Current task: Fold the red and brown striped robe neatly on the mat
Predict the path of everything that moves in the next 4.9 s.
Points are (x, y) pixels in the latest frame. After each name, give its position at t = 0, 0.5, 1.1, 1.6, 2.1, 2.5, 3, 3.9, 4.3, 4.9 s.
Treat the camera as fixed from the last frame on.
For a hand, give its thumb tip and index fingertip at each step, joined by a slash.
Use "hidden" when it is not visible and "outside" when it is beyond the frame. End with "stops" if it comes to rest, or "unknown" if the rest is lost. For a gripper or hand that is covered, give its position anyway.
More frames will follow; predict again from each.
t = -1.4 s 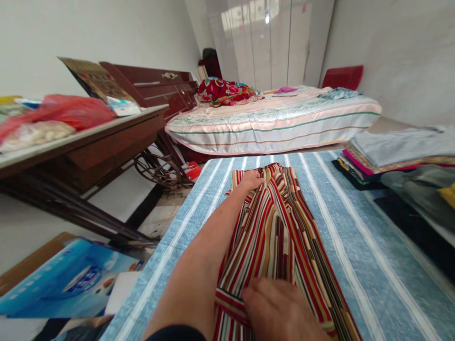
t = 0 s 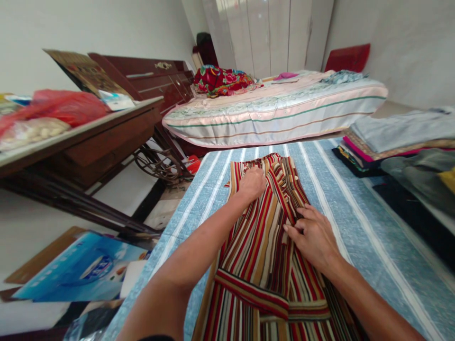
red and brown striped robe: (272, 260) (274, 289) (268, 283) (266, 276) (270, 302) (271, 312) (276, 311) (271, 283) (262, 270) (270, 288)
left hand: (263, 178)/(263, 178) (274, 193)/(269, 186) (248, 203)/(249, 200) (243, 226)/(242, 232) (248, 261)/(242, 258) (250, 264)/(242, 258) (250, 255)/(241, 240) (269, 247)/(264, 220) (275, 252)/(266, 220) (285, 265)/(268, 229)
right hand: (288, 225)/(293, 235) (280, 240)/(276, 226) (262, 220)/(259, 204) (250, 225)/(260, 202) (250, 227)/(259, 203) (253, 278)/(258, 243) (295, 287)/(288, 286) (253, 218)/(259, 203) (250, 198)/(265, 186) (255, 218)/(267, 209)

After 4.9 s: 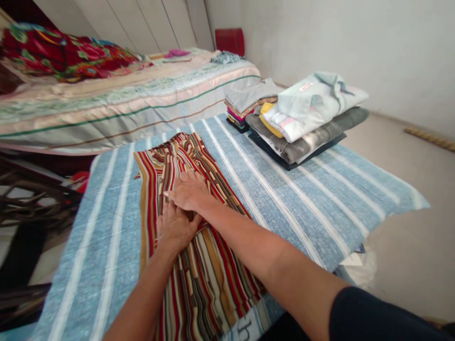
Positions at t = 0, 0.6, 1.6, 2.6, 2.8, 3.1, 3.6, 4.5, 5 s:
red and brown striped robe: (196, 232) (199, 232) (197, 242) (196, 246) (197, 244) (196, 242) (195, 241) (178, 246) (180, 187)
left hand: (200, 211)/(183, 197) (202, 218)/(183, 207) outside outside/(208, 337) outside outside outside outside (141, 166)/(146, 166)
right hand: (162, 191)/(178, 183) (177, 213)/(188, 210) (269, 295)/(245, 295) (263, 299)/(238, 303) (263, 315)/(235, 312) (252, 308)/(236, 306) (238, 287)/(229, 293) (231, 295)/(241, 297) (158, 152)/(166, 154)

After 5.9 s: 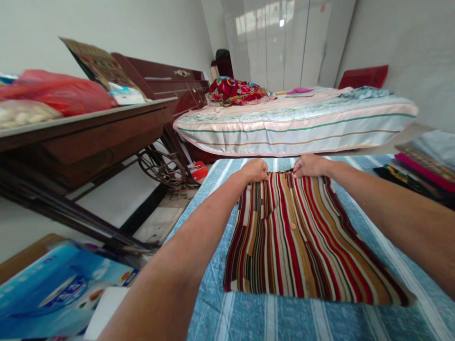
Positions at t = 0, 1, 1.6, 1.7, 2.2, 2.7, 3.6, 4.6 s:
red and brown striped robe: (295, 235) (294, 230) (295, 229) (293, 227) hidden hidden outside hidden
left hand: (267, 180)/(264, 181) (285, 214)/(272, 196) (253, 298)/(273, 258) (261, 286)/(274, 253) unknown
right hand: (293, 179)/(298, 180) (292, 215)/(294, 198) (349, 281)/(317, 253) (344, 272)/(315, 251) unknown

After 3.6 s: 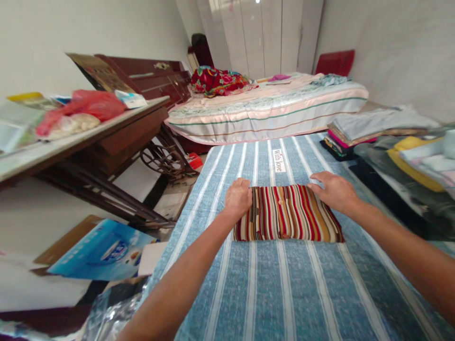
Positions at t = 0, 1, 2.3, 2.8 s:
red and brown striped robe: (287, 214) (275, 299) (283, 318) (284, 286)
right hand: (310, 187)/(309, 183) (327, 323)/(304, 300) (270, 235)/(272, 230) (337, 283)/(336, 272)

